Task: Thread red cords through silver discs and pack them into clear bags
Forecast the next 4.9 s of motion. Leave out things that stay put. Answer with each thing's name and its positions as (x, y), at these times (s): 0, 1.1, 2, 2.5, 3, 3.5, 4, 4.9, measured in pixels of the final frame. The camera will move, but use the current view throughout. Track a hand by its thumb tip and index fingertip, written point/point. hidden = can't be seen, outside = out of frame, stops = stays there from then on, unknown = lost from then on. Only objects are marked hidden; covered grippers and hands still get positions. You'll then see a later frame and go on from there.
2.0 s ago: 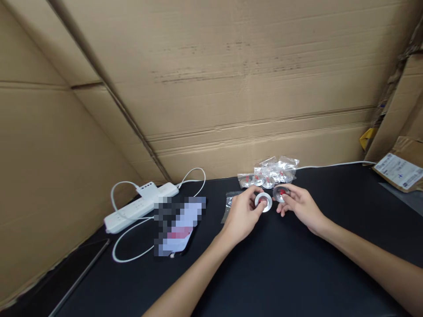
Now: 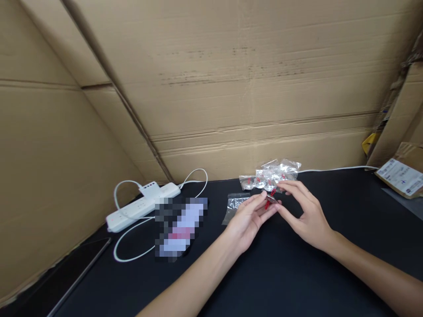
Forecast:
silver disc with red cord: (272, 200) (275, 195) (266, 213) (277, 197) (276, 209) (277, 209) (273, 200) (272, 202)
silver disc with red cord: (272, 198) (275, 193) (266, 212) (277, 195) (276, 208) (277, 208) (273, 199) (272, 201)
clear zip bag: (235, 206) (235, 206) (265, 223) (265, 220) (264, 225) (269, 223) (269, 215) (268, 216)
left hand: (266, 192)/(270, 194) (262, 186)/(268, 193) (265, 204)/(266, 203) (265, 200)/(271, 200) (274, 212)/(278, 202) (280, 217)/(282, 207) (276, 204)/(275, 197) (277, 207)/(276, 201)
right hand: (280, 204)/(275, 186) (278, 203)/(274, 194) (272, 219)/(263, 213) (281, 202)/(276, 200) (281, 214)/(277, 217) (281, 216)/(280, 216) (280, 203)/(279, 204) (276, 206)/(276, 208)

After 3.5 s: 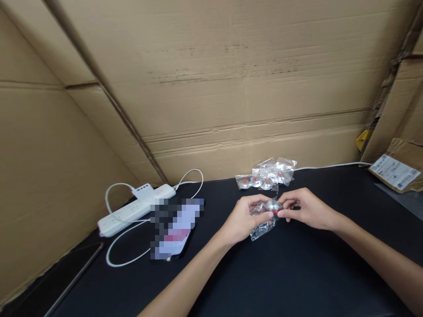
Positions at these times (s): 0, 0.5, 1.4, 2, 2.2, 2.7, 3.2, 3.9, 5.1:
silver disc with red cord: (273, 207) (269, 198) (268, 201) (271, 215) (269, 209) (268, 208) (273, 211) (272, 210) (275, 217)
silver disc with red cord: (273, 206) (269, 197) (268, 200) (271, 214) (269, 208) (268, 207) (273, 211) (272, 210) (275, 217)
clear zip bag: (263, 222) (263, 214) (263, 215) (270, 224) (270, 215) (268, 202) (273, 205) (271, 204) (274, 211)
left hand: (276, 215)/(278, 205) (272, 203)/(271, 196) (273, 205)/(272, 200) (275, 216)/(279, 200) (273, 208)/(275, 191) (268, 198)/(269, 189) (271, 208)/(270, 207) (271, 208)/(269, 207) (265, 197)/(267, 197)
right hand: (277, 214)/(276, 214) (276, 202)/(275, 202) (272, 204)/(273, 206) (275, 214)/(275, 214) (278, 197)/(276, 200) (275, 199)/(280, 202) (277, 198)/(281, 200) (278, 211)/(279, 212) (278, 198)/(274, 196)

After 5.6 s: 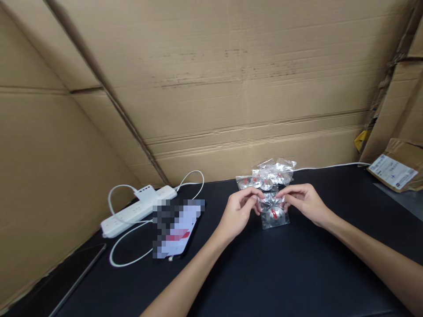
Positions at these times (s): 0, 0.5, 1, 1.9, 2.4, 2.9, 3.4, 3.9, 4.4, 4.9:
silver disc with red cord: (276, 214) (276, 213) (280, 219) (275, 213) (271, 209) (275, 217) (279, 224) (275, 229) (273, 213) (321, 186)
silver disc with red cord: (276, 214) (276, 213) (280, 219) (275, 213) (271, 209) (275, 217) (279, 224) (275, 229) (273, 213) (321, 186)
clear zip bag: (274, 210) (275, 209) (278, 213) (274, 210) (271, 207) (275, 212) (278, 222) (274, 225) (273, 213) (318, 182)
left hand: (260, 196)/(265, 200) (266, 202)/(266, 189) (270, 205)/(268, 195) (264, 197)/(264, 193) (265, 198)/(263, 192) (267, 199)/(267, 197) (273, 207)/(271, 218) (267, 212)/(263, 223) (267, 202)/(268, 210) (261, 201)/(261, 203)
right hand: (282, 197)/(277, 198) (277, 203)/(282, 194) (279, 196)/(279, 191) (280, 196)/(278, 196) (278, 196)/(278, 197) (274, 202)/(274, 198) (272, 210)/(273, 210) (276, 213)/(277, 212) (276, 210)/(274, 201) (319, 177)/(319, 178)

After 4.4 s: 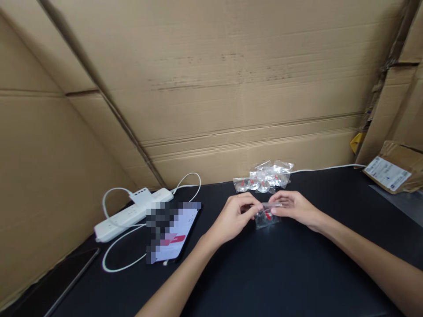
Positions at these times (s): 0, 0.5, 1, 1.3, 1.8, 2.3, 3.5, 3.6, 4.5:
silver disc with red cord: (267, 217) (317, 188) (320, 184) (322, 181) (312, 182) stops
silver disc with red cord: (267, 217) (317, 188) (320, 184) (322, 181) (312, 182) stops
clear zip bag: (267, 217) (314, 184) (316, 182) (318, 180) (311, 179) stops
clear zip bag: hidden hidden hidden hidden hidden (283, 172) (259, 193) (259, 198) (262, 204)
silver disc: hidden hidden hidden hidden hidden hidden (254, 195) (254, 198) (258, 203)
silver disc: hidden hidden hidden hidden hidden hidden (255, 195) (256, 198) (259, 203)
small red cord: hidden hidden hidden hidden hidden hidden (252, 193) (253, 195) (256, 203)
left hand: (263, 205)/(264, 213) (257, 204)/(258, 205) (259, 205)/(260, 208) (259, 205)/(260, 206) (259, 206)/(261, 205) (261, 208)/(263, 204) (259, 195)/(262, 199) (260, 198)/(261, 204) (257, 194)/(256, 198)
right hand: (272, 212)/(270, 204) (316, 179)/(316, 180) unknown

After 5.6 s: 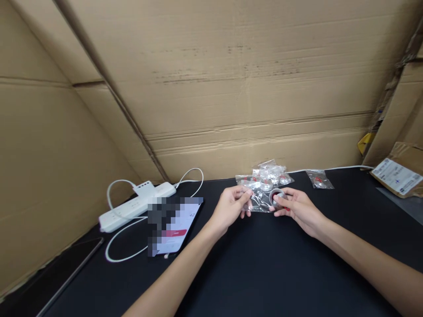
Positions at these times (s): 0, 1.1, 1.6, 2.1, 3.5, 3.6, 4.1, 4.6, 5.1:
clear zip bag: (258, 198) (229, 201) stops
silver disc: (276, 198) (278, 201) (278, 203) hidden (266, 198) (268, 200) (272, 207) (266, 208) (266, 209)
silver disc: (278, 199) (279, 202) (280, 203) hidden (286, 196) stops
small red cord: hidden hidden hidden hidden (264, 200) (268, 200) (280, 192) (291, 185) (291, 191)
right hand: (274, 197)/(275, 197) (274, 195)/(276, 205) (274, 197)/(276, 205) (274, 194)/(276, 202) (281, 200)/(274, 195) (278, 203)/(270, 201) (279, 209)/(283, 216) (292, 182)/(292, 186) (288, 194)/(288, 198)

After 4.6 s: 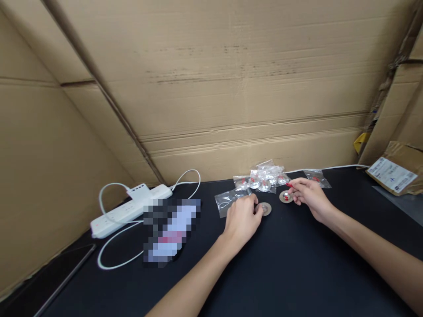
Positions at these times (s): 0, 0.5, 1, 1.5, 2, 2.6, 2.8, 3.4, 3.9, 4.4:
silver disc: (264, 209) (265, 210) (265, 211) (267, 211) (267, 211) (267, 211) (267, 211) (265, 213) (266, 208) (259, 197)
silver disc: (286, 197) (286, 197) (283, 201) (282, 206) (280, 208) (283, 211) (283, 211) (284, 209) (287, 203) (285, 202)
small red cord: (290, 185) (290, 191) (290, 197) (290, 203) (284, 204) (295, 190) (292, 188) hidden hidden hidden
left hand: (259, 206)/(259, 208) (265, 206)/(263, 211) (273, 209)/(271, 203) (282, 218)/(278, 201) (281, 219)/(278, 205) (278, 218)/(272, 197) (275, 219)/(270, 199) (273, 220)/(269, 208) (266, 204)/(266, 210) (267, 195)/(264, 198)
right hand: (291, 182)/(290, 186) (287, 194)/(287, 198) (284, 198)/(285, 205) (278, 199)/(291, 210) (277, 201)/(285, 214) (288, 188)/(292, 198) (293, 187)/(290, 191) (282, 219)/(279, 211) (281, 203)/(283, 205) (280, 201)/(280, 204)

